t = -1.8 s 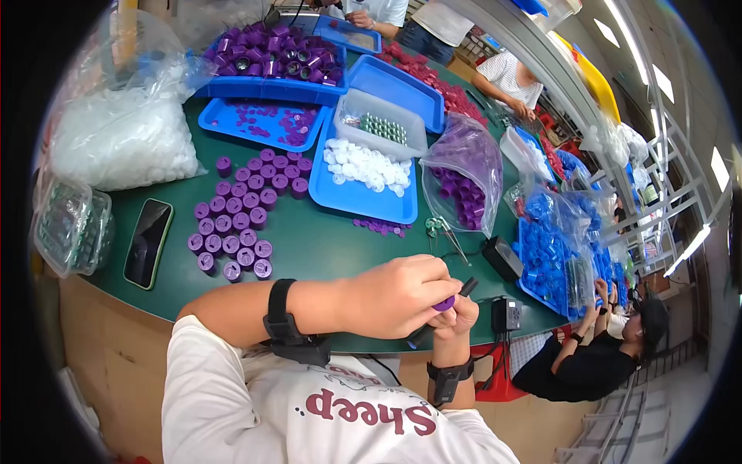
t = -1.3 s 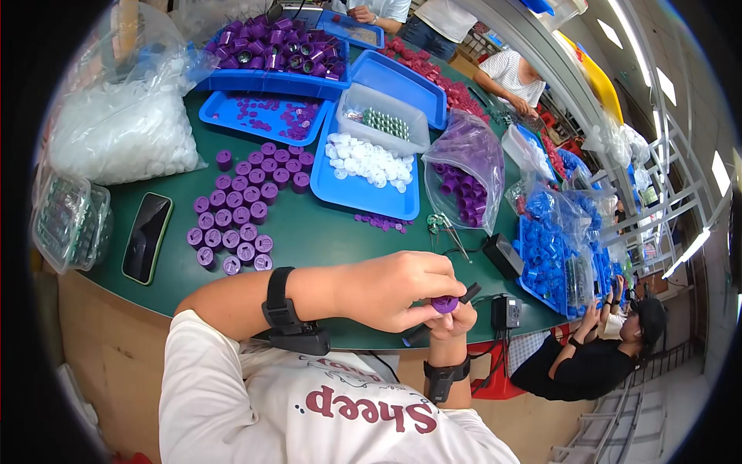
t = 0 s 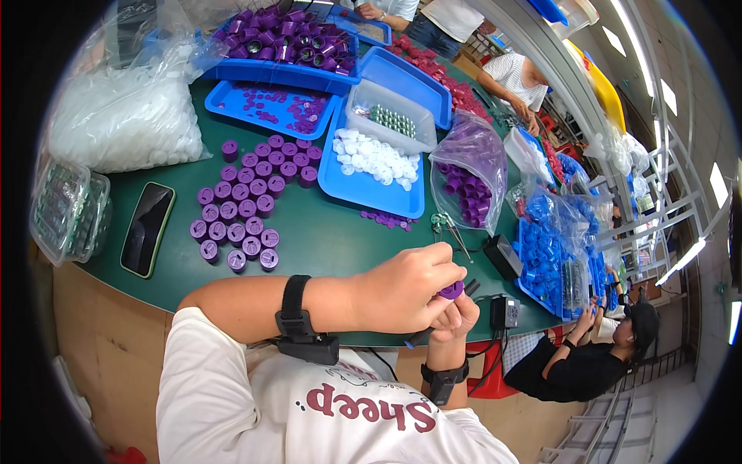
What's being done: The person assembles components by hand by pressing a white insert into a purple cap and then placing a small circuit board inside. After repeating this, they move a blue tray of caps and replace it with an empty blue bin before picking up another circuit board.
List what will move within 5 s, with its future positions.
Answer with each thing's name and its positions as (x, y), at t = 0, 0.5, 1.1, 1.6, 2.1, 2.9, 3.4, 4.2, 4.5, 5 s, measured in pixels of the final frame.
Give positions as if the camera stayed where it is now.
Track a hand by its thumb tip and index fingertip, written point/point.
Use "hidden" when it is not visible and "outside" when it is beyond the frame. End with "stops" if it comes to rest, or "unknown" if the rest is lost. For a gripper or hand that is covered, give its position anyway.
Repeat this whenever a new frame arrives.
black pen-shaped tool: (443, 313) (457, 301) (453, 321) (430, 304) (436, 302) (470, 296) (460, 300) (462, 293) (441, 294) (445, 295)
purple cap: (452, 289) (455, 286) (454, 312) (446, 272) (443, 270) (409, 267) (421, 290) (437, 297) (430, 275) (430, 274)
left hand: (451, 293)/(461, 274) (452, 296)/(468, 271) (448, 316)/(476, 306) (447, 283)/(451, 259) (442, 279)/(441, 260) (400, 285)/(426, 258) (418, 309)/(443, 285) (445, 316)/(452, 294) (434, 288)/(446, 260) (427, 285)/(441, 260)
right hand: (463, 289)/(452, 291) (467, 282)/(447, 287) (470, 308)/(457, 296) (458, 269)/(445, 276) (460, 267)/(438, 269) (434, 277)/(456, 254) (422, 291)/(438, 263) (431, 279)/(460, 248) (454, 277)/(437, 268) (444, 275)/(436, 275)

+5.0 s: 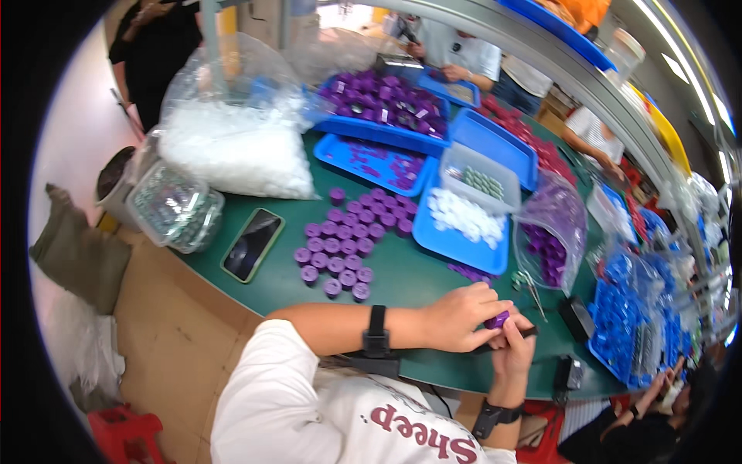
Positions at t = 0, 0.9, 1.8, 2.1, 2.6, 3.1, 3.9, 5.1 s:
black pen-shaped tool: (508, 340) (472, 315) (465, 314) (475, 315) (509, 309) (524, 299) (550, 307) hidden
purple cap: (496, 319) (444, 322) (447, 320) (448, 319) (453, 302) (413, 196) hidden hidden
left hand: (492, 329)/(507, 306) (449, 331)/(453, 318) (452, 329)/(450, 318) (452, 328)/(454, 316) (453, 315)/(458, 291) (406, 175)/(411, 188) (363, 55)/(365, 42) unknown
right hand: (509, 321)/(502, 320) (500, 299)/(479, 322) (481, 310)/(473, 326) (506, 302)/(484, 321) (553, 303)/(518, 317) (569, 285)/(541, 300) (590, 300)/(567, 305) (499, 275)/(503, 281)

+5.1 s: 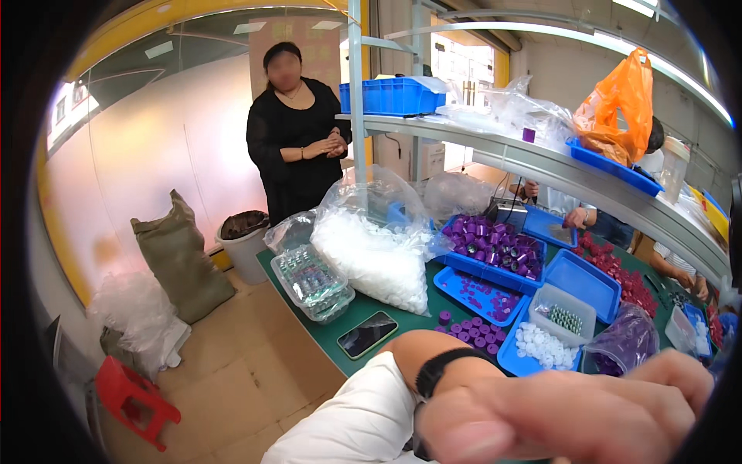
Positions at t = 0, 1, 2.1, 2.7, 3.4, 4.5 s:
black pen-shaped tool: hidden (577, 433) (566, 427) (557, 427) (545, 431) (542, 442)
white round insert: hidden hidden (542, 383) (543, 399) (549, 404) (546, 419)
small green wired circuit board: hidden (576, 414) (558, 409) (547, 403) (550, 407) (546, 421)
right hand: (566, 406)/(569, 411) (579, 414)/(584, 405) (567, 406)/(562, 401) (552, 407)/(554, 401) (549, 413)/(555, 406) (551, 427)/(548, 424)

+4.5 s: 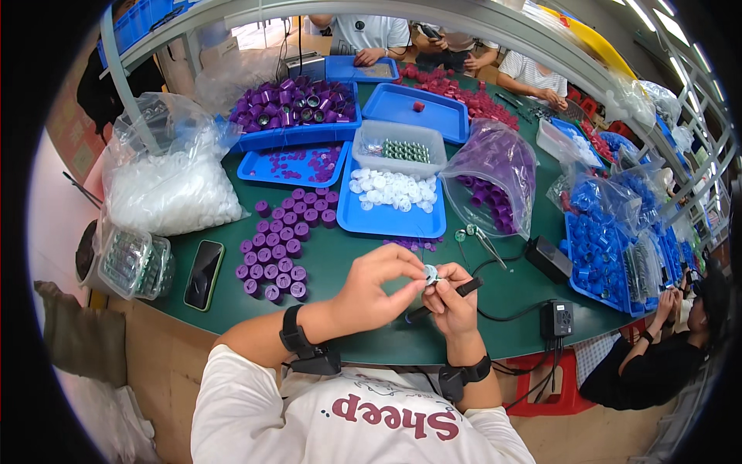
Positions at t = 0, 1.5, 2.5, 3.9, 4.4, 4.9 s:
black pen-shaped tool: (444, 300) (452, 306) (457, 306) (449, 309) (471, 303) (467, 290)
purple cap: (298, 290) hidden (438, 281) (440, 286) (439, 291) (440, 281)
left hand: (417, 284)/(421, 277) (326, 286)/(316, 272) (438, 294)/(449, 267) (447, 294)/(454, 270) (444, 299)/(465, 277) (446, 288)/(454, 263)
right hand: (444, 280)/(438, 277) (449, 284)/(447, 281) (458, 283)/(450, 282) (470, 276)/(443, 266) (475, 294)/(461, 289) (471, 276)/(454, 272)

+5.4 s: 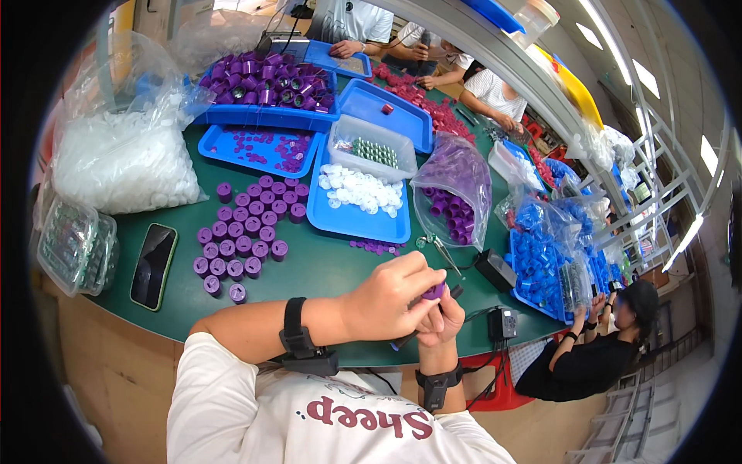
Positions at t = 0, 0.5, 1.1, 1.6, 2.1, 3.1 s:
black pen-shaped tool: (428, 317) (446, 291) (382, 293) (391, 290) (393, 281) (431, 265)
purple cap: (432, 291) (372, 295) (367, 302) (366, 296) (369, 291) hidden
left hand: (434, 298)/(440, 276) (371, 303)/(371, 286) (367, 308)/(365, 294) (369, 306)/(366, 292) (373, 300)/(366, 284) (304, 78)/(303, 64)
right hand: (448, 289)/(431, 289) (443, 272)/(423, 285) (404, 276)/(393, 300) (415, 272)/(399, 295) (412, 258)/(400, 285) (465, 248)/(444, 267)

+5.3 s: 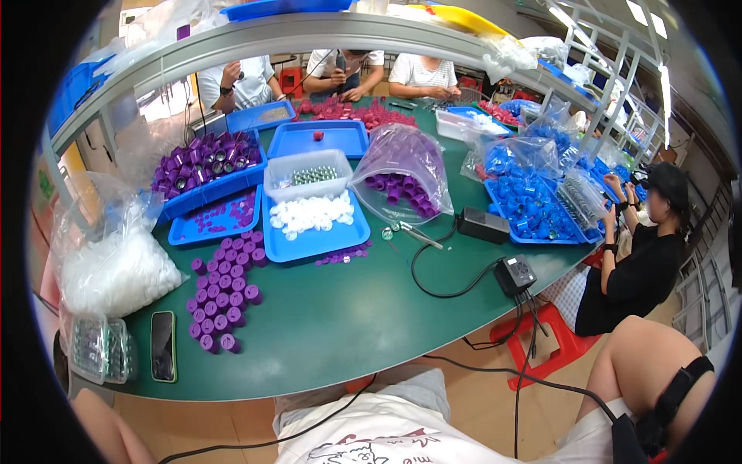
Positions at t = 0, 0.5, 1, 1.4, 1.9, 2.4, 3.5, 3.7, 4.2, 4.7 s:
black pen-shaped tool: hidden (708, 349) (577, 366) (596, 358) (572, 271) (423, 186) (395, 272) (400, 265) stops
small green wired circuit board: (395, 226) (395, 226) (395, 226) (395, 226) (395, 226) (395, 226) (365, 270) (371, 265) (382, 253) (378, 251)

